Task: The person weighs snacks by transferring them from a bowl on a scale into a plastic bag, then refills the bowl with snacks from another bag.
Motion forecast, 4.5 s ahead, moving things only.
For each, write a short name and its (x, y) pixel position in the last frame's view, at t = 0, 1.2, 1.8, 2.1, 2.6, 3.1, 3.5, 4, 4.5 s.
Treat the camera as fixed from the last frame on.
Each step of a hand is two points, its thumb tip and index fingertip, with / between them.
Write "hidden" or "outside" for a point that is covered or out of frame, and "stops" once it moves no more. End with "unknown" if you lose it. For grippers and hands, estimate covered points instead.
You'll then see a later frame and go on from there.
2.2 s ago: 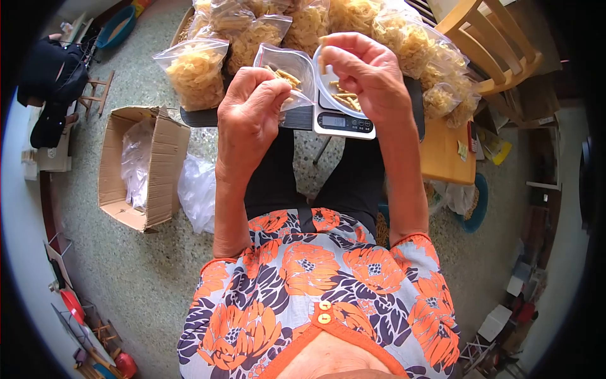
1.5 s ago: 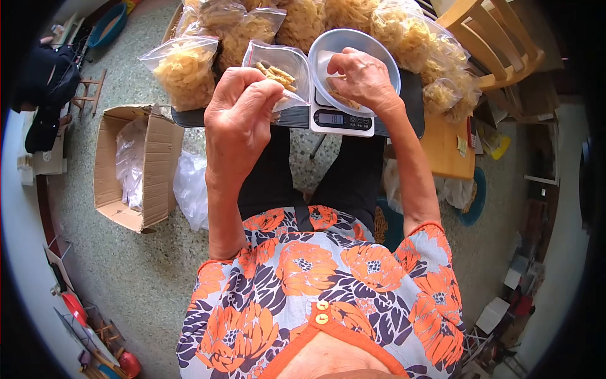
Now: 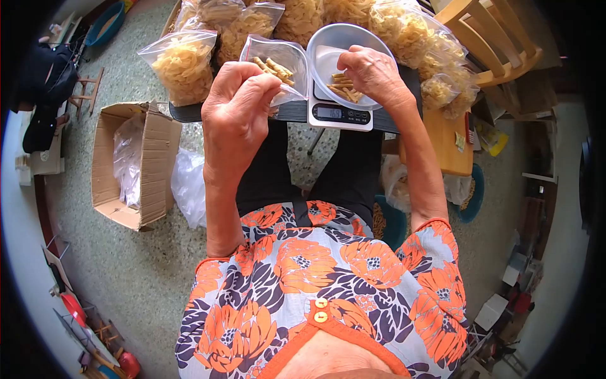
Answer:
tan snack sticks: hidden hidden hidden hidden hidden hidden (341, 75) (313, 52) hidden
right hand: (348, 68)/(347, 67) (351, 67)/(356, 63) (350, 90)/(357, 82) (365, 54)/(351, 49) (338, 40)/(339, 38) (351, 73)/(346, 68) (350, 73)/(347, 70) (323, 48)/(318, 46) (354, 77)/(354, 73)

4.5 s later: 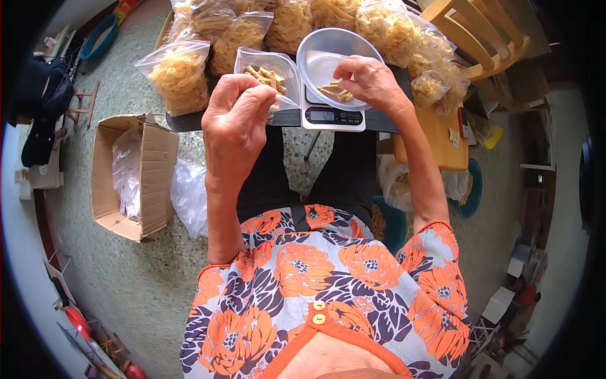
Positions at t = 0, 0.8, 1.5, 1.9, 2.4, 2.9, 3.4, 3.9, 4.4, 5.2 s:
tan snack sticks: hidden (335, 75) (335, 75) (333, 74) (332, 51) hidden hidden hidden hidden hidden
tan snack sticks: hidden (328, 92) (328, 92) (328, 92) (328, 92) (328, 92) (324, 89) (334, 53) hidden hidden
right hand: (344, 80)/(343, 75) (355, 48)/(351, 47) (339, 68)/(339, 65) (344, 70)/(342, 68) (342, 49)/(330, 52) (335, 63)/(336, 61) (331, 88)/(335, 84) (341, 51)/(333, 54) (329, 54)/(331, 51) (352, 66)/(349, 62)

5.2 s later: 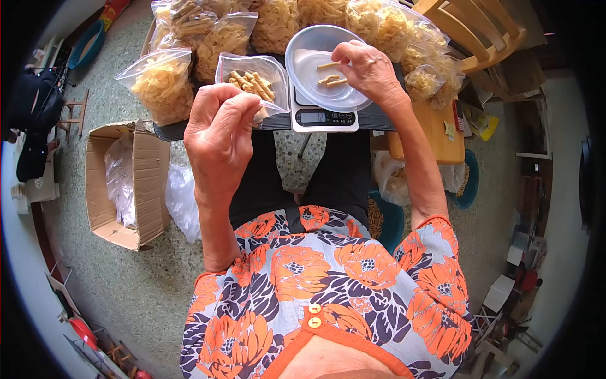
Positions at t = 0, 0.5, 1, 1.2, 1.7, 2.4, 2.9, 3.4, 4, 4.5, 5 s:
clear zip bag of snack sticks: (253, 87) (248, 86) (243, 91) (244, 91) (250, 93) (249, 90) (250, 92) (247, 86) (242, 86) (214, 101) (215, 101)
tan snack sticks: (329, 65) (323, 62) (320, 44) (277, 54) hidden hidden hidden hidden hidden hidden hidden
tan snack sticks: hidden hidden hidden hidden (324, 82) (321, 71) (262, 67) hidden hidden hidden hidden
tan snack sticks: hidden hidden hidden hidden hidden (331, 84) (332, 84) (332, 84) (328, 72) hidden hidden
left hand: (258, 106)/(255, 98) (251, 109)/(250, 99) (249, 114)/(246, 107) (253, 114)/(250, 107) (255, 114)/(253, 107) (253, 112)/(251, 104) (259, 110)/(257, 103) (254, 111)/(253, 103) (251, 113)/(249, 102) (244, 123)/(243, 110) (243, 130)/(242, 115)
right hand: (342, 65)/(339, 60) (329, 59)/(327, 56) (325, 39)/(312, 42) (283, 57)/(279, 51) (336, 71)/(334, 67) (327, 69)/(327, 69) (276, 55)/(273, 57) (342, 81)/(338, 74) (336, 74)/(333, 70) (273, 74)/(274, 64) (269, 130)/(271, 92)

